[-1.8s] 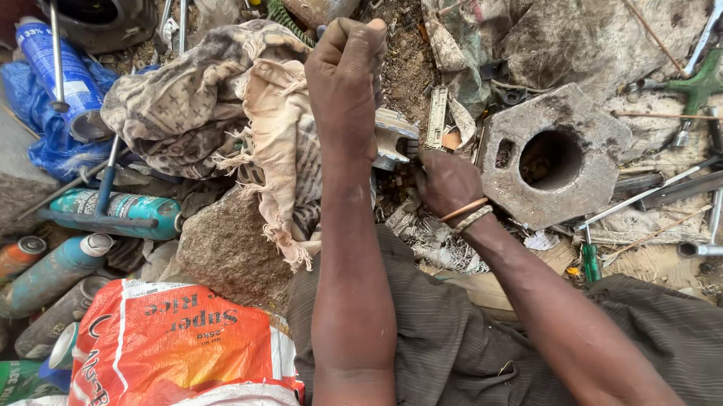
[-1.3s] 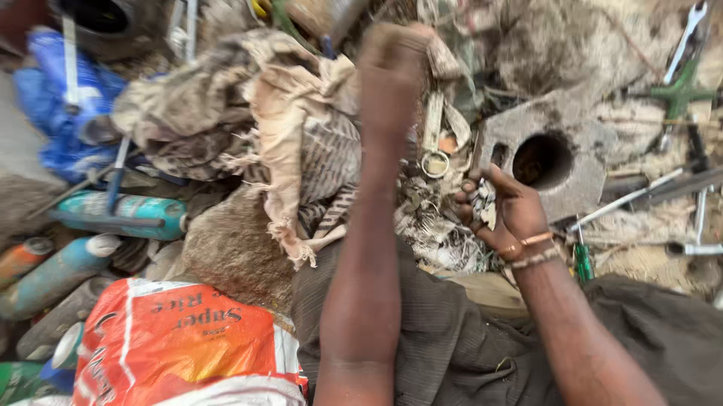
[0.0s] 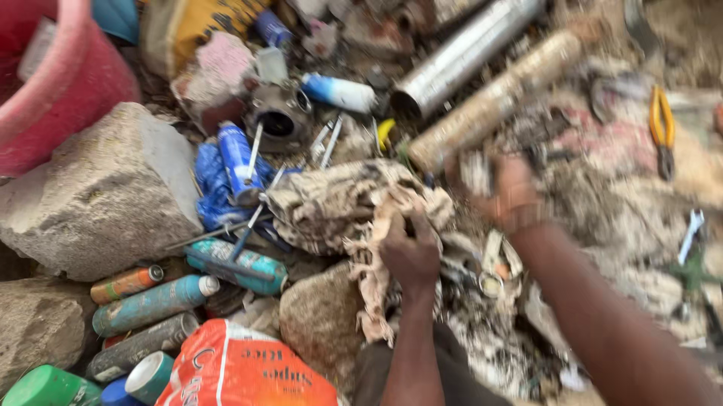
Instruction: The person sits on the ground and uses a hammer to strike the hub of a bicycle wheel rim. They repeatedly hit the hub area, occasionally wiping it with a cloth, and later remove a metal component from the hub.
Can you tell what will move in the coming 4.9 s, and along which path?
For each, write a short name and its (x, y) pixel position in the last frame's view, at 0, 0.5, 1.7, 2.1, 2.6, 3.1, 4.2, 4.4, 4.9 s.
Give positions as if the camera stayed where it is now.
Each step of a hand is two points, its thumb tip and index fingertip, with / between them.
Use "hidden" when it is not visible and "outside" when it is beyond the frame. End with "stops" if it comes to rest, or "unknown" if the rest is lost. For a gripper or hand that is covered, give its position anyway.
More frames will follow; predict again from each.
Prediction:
beige patterned cloth: (367, 220) (351, 218) (353, 223) stops
left hand: (415, 205)/(417, 226) (422, 202)/(430, 227) (413, 217)/(412, 199) (434, 226)/(438, 208) (451, 220)/(449, 207) (453, 222)/(450, 210) (440, 221)/(441, 215) (445, 223)/(444, 216) (449, 228)/(449, 219)
right hand: (484, 135)/(466, 137) (497, 220)/(488, 216) (515, 218)/(500, 215) (426, 229)/(429, 203) (543, 244)/(553, 238) (568, 196)/(576, 199) (623, 293)/(612, 305) (616, 315)/(616, 311) (537, 321)/(538, 323)

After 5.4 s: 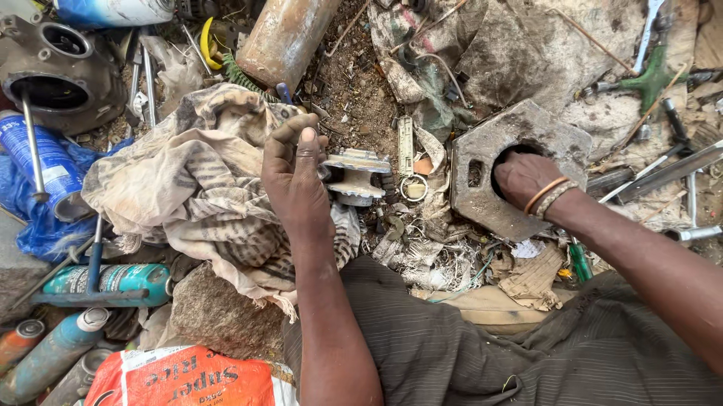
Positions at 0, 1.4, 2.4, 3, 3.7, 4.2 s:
round metal wheel hub: (356, 176) (366, 174) (497, 184) (506, 203) stops
left hand: (310, 133)/(306, 121) (287, 125)/(276, 122) (392, 141)/(384, 135) (468, 219)/(474, 203) (471, 217)/(475, 207) (469, 239)/(471, 171)
right hand: (506, 173)/(513, 180) (390, 204)/(399, 146) (513, 233)/(517, 199) (535, 226)/(542, 201) (532, 207)/(540, 194) (533, 208)/(532, 188)

